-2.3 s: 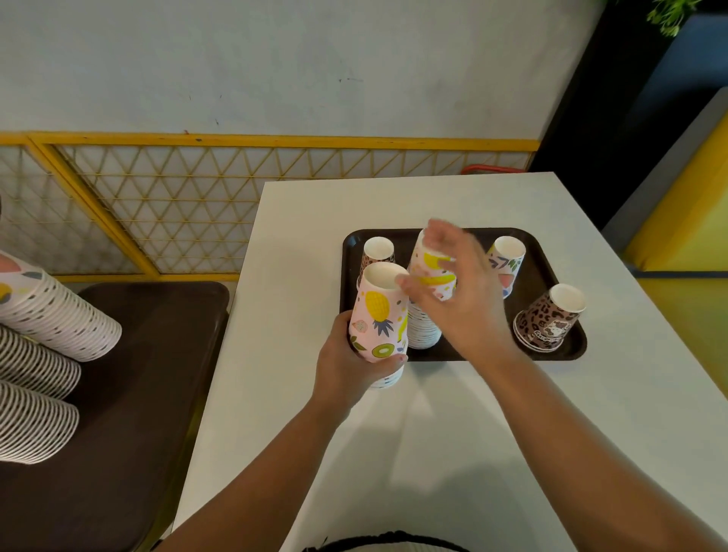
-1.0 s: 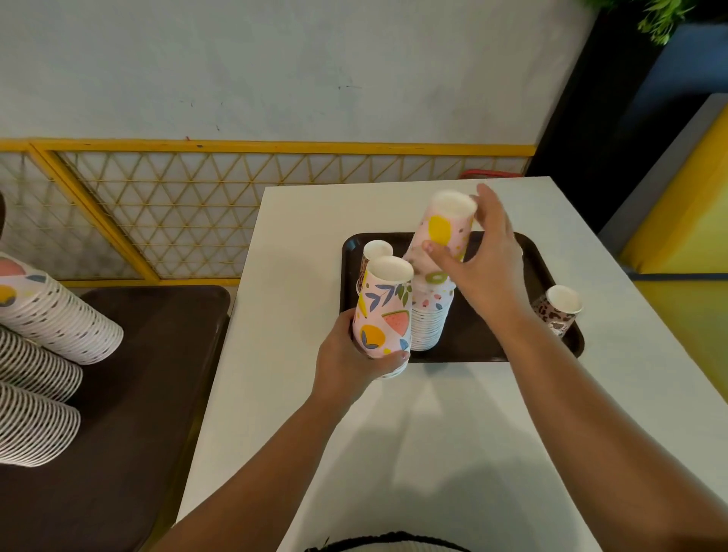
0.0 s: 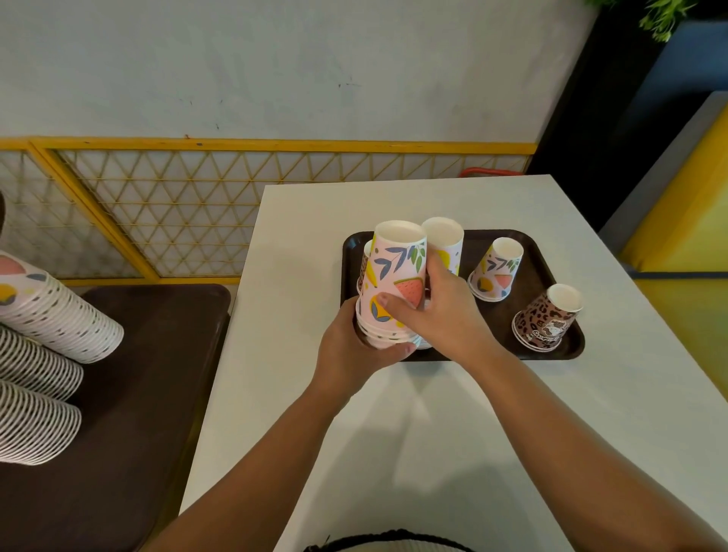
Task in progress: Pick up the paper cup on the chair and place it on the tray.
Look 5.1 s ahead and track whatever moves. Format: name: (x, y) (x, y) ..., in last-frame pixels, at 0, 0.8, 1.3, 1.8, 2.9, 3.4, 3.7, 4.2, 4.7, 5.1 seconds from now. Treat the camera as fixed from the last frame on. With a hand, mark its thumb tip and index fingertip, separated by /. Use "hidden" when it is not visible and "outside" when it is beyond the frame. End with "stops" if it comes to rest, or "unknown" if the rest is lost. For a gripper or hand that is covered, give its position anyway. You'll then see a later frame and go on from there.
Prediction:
stack of pink fruit-print paper cups: (384, 330) (378, 300) (456, 140) (442, 230) (441, 236) stops
pink watermelon-print paper cups: (394, 277) (457, 210) (442, 263) hidden hidden hidden hidden hidden hidden hidden
stack of leopard-print paper cups: (31, 425) (31, 425) (31, 425) (31, 425) (31, 425) (31, 425) outside outside (30, 335) (220, 309)
left hand: (411, 348)/(382, 306) (403, 348)/(368, 303) (479, 212)/(436, 157) (459, 277)/(433, 232) (128, 347)/(62, 324) (21, 429)/outside (27, 427)/outside (61, 429)/outside (116, 409)/(43, 371) (254, 407)/(215, 347)
right hand: (378, 298)/(396, 248) (429, 232)/(467, 185) (437, 191)/(470, 138) (425, 265)/(446, 222) (203, 320)/(203, 273) outside outside outside outside/(4, 297) (139, 345)/(199, 272)

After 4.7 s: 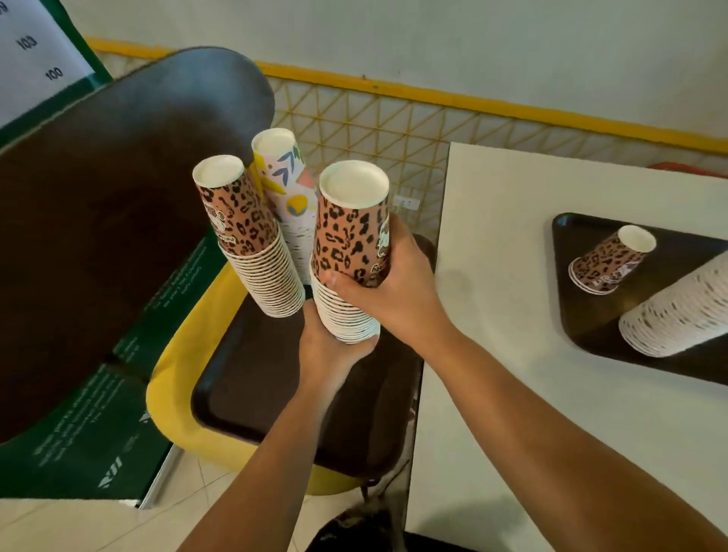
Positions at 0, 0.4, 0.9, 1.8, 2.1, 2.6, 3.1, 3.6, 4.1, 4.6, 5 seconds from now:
stack of leopard-print paper cups: (350, 250) (551, 268) outside outside outside outside outside outside outside outside outside
left hand: (381, 336)/(330, 285) (533, 373)/(509, 303) outside outside outside outside outside outside outside outside outside
right hand: (320, 275)/(360, 210) (549, 291)/(607, 227) outside outside outside outside outside outside outside outside outside

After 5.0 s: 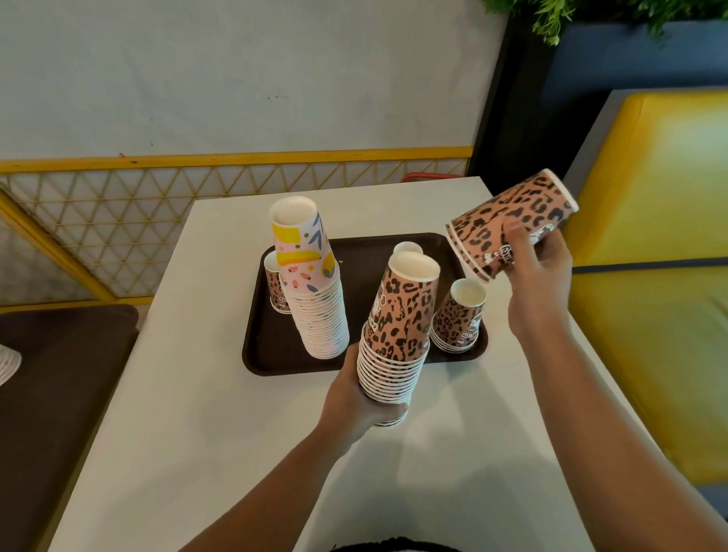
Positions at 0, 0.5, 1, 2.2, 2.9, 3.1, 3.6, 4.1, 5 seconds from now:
stack of leopard-print paper cups: (398, 333) (399, 325) (396, 364) (401, 326) (396, 354) (398, 341) (397, 338) (397, 364) (397, 339)
few leopard-print paper cups: (510, 224) (459, 304) hidden hidden hidden hidden hidden hidden hidden
few leopard-print paper cups: hidden hidden (413, 296) (463, 308) (463, 308) (463, 308) hidden hidden hidden
few leopard-print paper cups: hidden hidden hidden hidden (441, 274) (506, 231) (468, 288) stops
few leopard-print paper cups: hidden hidden hidden hidden hidden hidden hidden (407, 315) (507, 226)
left hand: (411, 411)/(380, 345) (416, 397)/(382, 334) (416, 405)/(381, 336) (416, 395)/(384, 329) (417, 401)/(388, 337) (415, 399)/(386, 339) (417, 394)/(385, 334) stops
right hand: (505, 223)/(511, 218) (465, 273)/(501, 246) (402, 299)/(422, 259) (430, 281)/(455, 236) (443, 262)/(447, 250) (509, 219)/(506, 218) (463, 266)/(514, 224) (398, 320)/(414, 281) (502, 224)/(534, 205)

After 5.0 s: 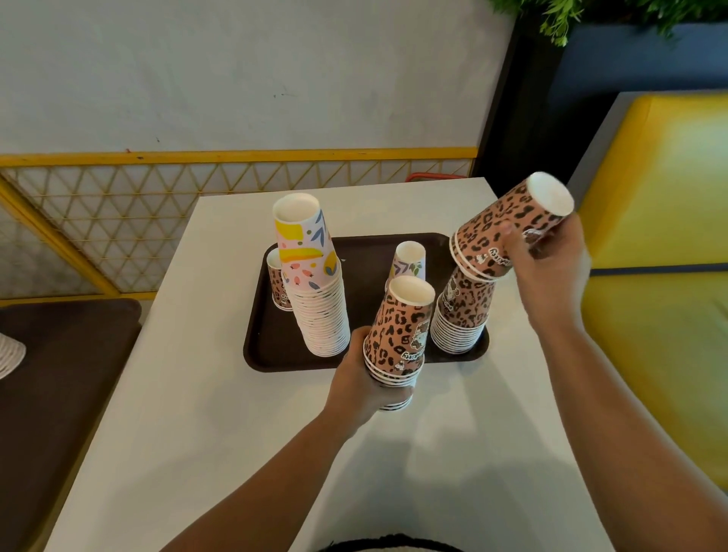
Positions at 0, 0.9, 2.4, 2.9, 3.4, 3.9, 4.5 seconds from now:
stack of leopard-print paper cups: (398, 338) (398, 367) (400, 370) (399, 343) (399, 336) (402, 368) (404, 338)
few leopard-print paper cups: (510, 226) (480, 268) hidden hidden hidden hidden hidden
few leopard-print paper cups: hidden (417, 299) (476, 279) (476, 279) hidden hidden hidden
few leopard-print paper cups: hidden hidden (418, 307) (507, 220) (477, 271) stops
few leopard-print paper cups: hidden hidden hidden hidden hidden (412, 308) (513, 204)
right hand: (505, 225)/(538, 206) (412, 297)/(430, 264) (413, 303)/(431, 266) (488, 226)/(534, 190) (396, 327)/(418, 265) (400, 313)/(420, 271) (489, 212)/(544, 170)

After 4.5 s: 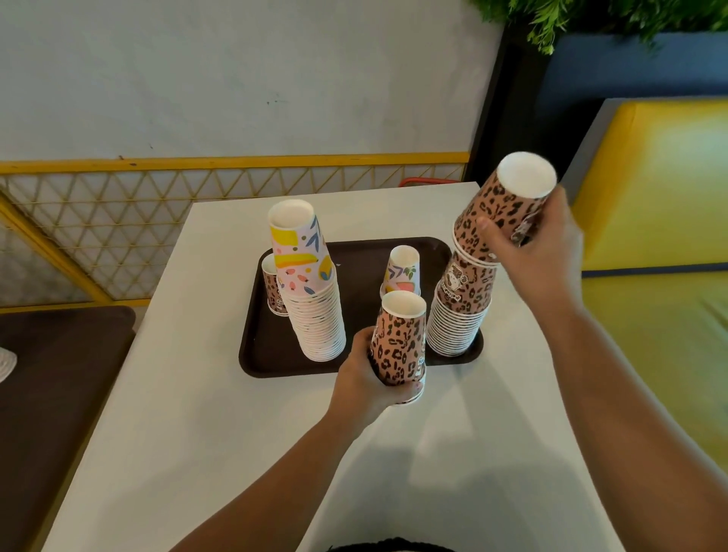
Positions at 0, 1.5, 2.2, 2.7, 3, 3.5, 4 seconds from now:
stack of leopard-print paper cups: (399, 341) (411, 345) (425, 259) (493, 196) (476, 250) stops
few leopard-print paper cups: hidden (456, 255) (499, 260) (499, 260) hidden hidden hidden
left hand: (419, 389)/(382, 328) (430, 384)/(395, 327) (455, 317)/(410, 252) (507, 256)/(474, 203) (496, 294)/(462, 249) (402, 305)/(378, 283) (126, 372)/(69, 360)
right hand: (481, 216)/(533, 175) (439, 269)/(460, 233) (460, 243)/(503, 184) (482, 230)/(507, 180) (469, 278)/(491, 231) (443, 252)/(476, 196) (213, 396)/(193, 324)

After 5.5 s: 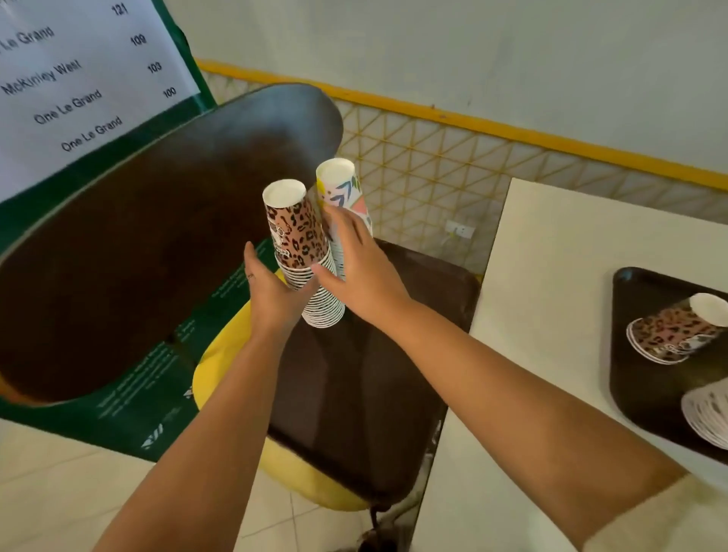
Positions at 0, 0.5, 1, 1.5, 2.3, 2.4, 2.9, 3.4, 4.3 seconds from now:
stack of leopard-print paper cups: (301, 250) (306, 253) (351, 262) (364, 274) (580, 285) (621, 294) (612, 318) (611, 308) (622, 283)
few leopard-print paper cups: hidden hidden hidden hidden hidden hidden outside outside (705, 308)
left hand: (321, 274)/(249, 242) (337, 289)/(300, 247) (358, 320)/(329, 268) (379, 337)/(345, 277) (582, 382)/(549, 300) (626, 390)/(590, 310) (636, 368)/(608, 298) (621, 352)/(607, 290) (626, 343)/(602, 283)
right hand: (314, 264)/(330, 203) (284, 257)/(317, 212) (326, 268)/(363, 229) (349, 282)/(386, 241) (600, 279)/(656, 217) (662, 274)/(716, 217) outside outside (694, 290)/outside

